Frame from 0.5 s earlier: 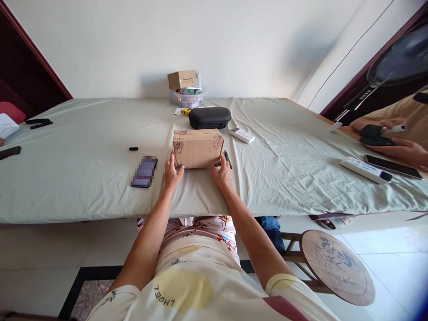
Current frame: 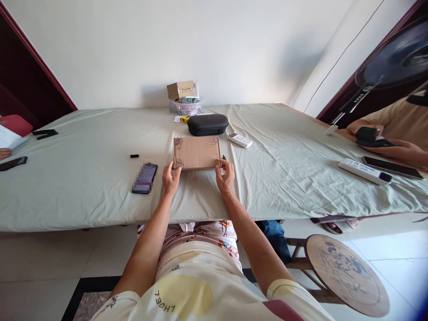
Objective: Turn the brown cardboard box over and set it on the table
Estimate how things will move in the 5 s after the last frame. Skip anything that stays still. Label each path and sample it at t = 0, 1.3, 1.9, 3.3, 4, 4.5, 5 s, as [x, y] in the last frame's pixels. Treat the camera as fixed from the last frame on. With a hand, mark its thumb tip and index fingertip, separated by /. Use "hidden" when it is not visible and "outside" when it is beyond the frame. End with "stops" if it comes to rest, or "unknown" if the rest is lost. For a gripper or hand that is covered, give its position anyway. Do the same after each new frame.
left hand: [179, 167]/[173, 161] [181, 169]/[172, 160] [179, 171]/[176, 163] [191, 173]/[185, 161] [189, 172]/[185, 165] [180, 171]/[179, 167] [182, 176]/[183, 179]
right hand: [217, 165]/[217, 161] [214, 170]/[215, 163] [212, 168]/[217, 163] [197, 177]/[194, 165] [215, 165]/[217, 156] [215, 165]/[216, 159] [205, 176]/[205, 175]

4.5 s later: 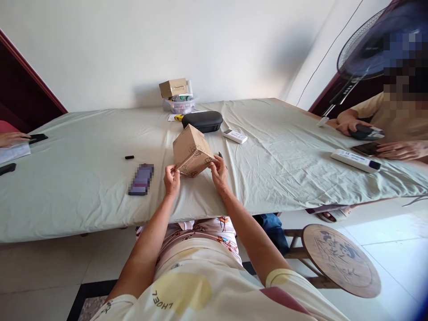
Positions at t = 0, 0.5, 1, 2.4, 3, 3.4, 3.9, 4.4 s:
left hand: [176, 170]/[176, 166] [179, 175]/[180, 178] [180, 173]/[179, 176] [183, 170]/[180, 162] [186, 170]/[181, 161] [189, 172]/[187, 161] [187, 172]/[184, 160] [192, 173]/[187, 161]
right hand: [211, 162]/[211, 157] [202, 173]/[202, 172] [200, 169]/[203, 168] [218, 161]/[223, 152] [203, 166]/[204, 155] [190, 172]/[190, 160] [211, 163]/[212, 160] [195, 173]/[192, 170]

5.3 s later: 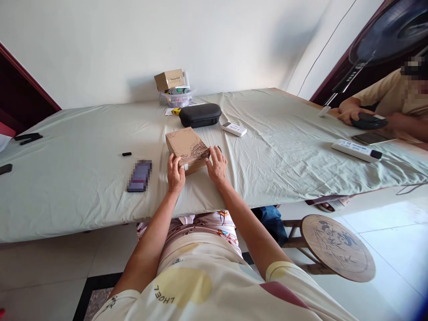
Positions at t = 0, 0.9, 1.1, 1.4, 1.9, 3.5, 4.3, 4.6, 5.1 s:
brown cardboard box with printed corners: [188, 150] [181, 147] [183, 148] [182, 145] [184, 147] [198, 151] [190, 149] [192, 149] [190, 153]
left hand: [182, 165]/[180, 158] [179, 169]/[174, 163] [181, 167]/[172, 160] [187, 167]/[164, 155] [192, 170]/[165, 154] unknown
right hand: [204, 159]/[207, 148] [196, 167]/[195, 161] [196, 171]/[194, 166] [193, 173]/[190, 168] [191, 173]/[189, 170] [212, 154]/[226, 142] [210, 155]/[214, 148] [216, 153]/[217, 149] [213, 154]/[214, 149]

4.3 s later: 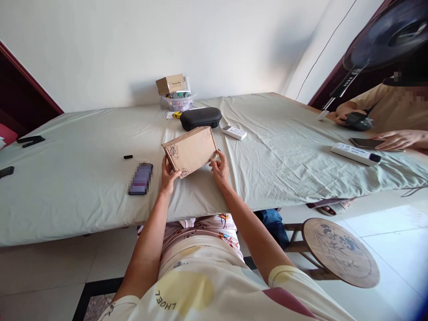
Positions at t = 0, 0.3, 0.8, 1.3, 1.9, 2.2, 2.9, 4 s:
left hand: [180, 170]/[167, 154] [171, 164]/[175, 159] [177, 167]/[173, 158] [185, 169]/[186, 157] [199, 170]/[202, 154] [208, 167]/[212, 153] [207, 167]/[211, 154] [182, 164]/[177, 155]
right hand: [211, 158]/[215, 151] [217, 156]/[218, 152] [214, 157]/[215, 152] [210, 161]/[214, 152] [210, 161]/[214, 152] [211, 160]/[215, 153] [210, 161]/[209, 151] [200, 165]/[199, 154]

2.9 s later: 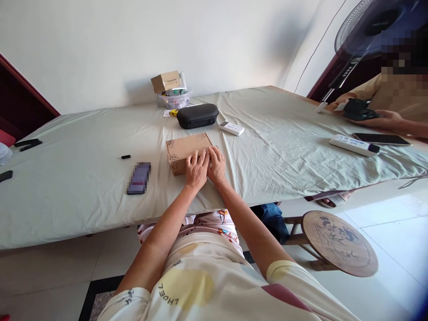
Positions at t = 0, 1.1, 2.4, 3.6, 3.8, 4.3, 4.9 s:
left hand: [204, 164]/[208, 151] [180, 163]/[174, 154] [177, 168]/[166, 154] [177, 165]/[168, 153] [182, 167]/[168, 155] [174, 165]/[166, 156] [178, 166]/[168, 155]
right hand: [207, 158]/[206, 148] [198, 162]/[197, 151] [208, 157]/[209, 159] [213, 156]/[216, 146] [208, 161]/[211, 147] [213, 156]/[215, 149] [209, 159]/[212, 146]

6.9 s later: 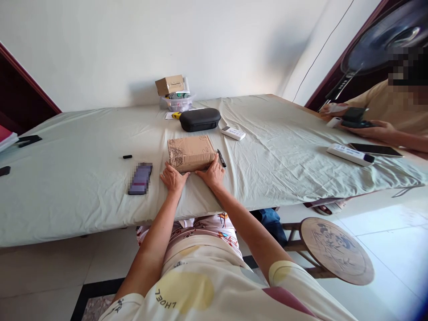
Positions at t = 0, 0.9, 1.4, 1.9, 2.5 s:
left hand: [188, 170]/[166, 161] [182, 168]/[167, 159] [172, 164]/[170, 164] [173, 168]/[173, 162] [223, 201]/[226, 202]
right hand: [194, 167]/[216, 154] [209, 168]/[213, 152] [221, 158]/[221, 158] [222, 160]/[220, 156] [175, 222]/[167, 208]

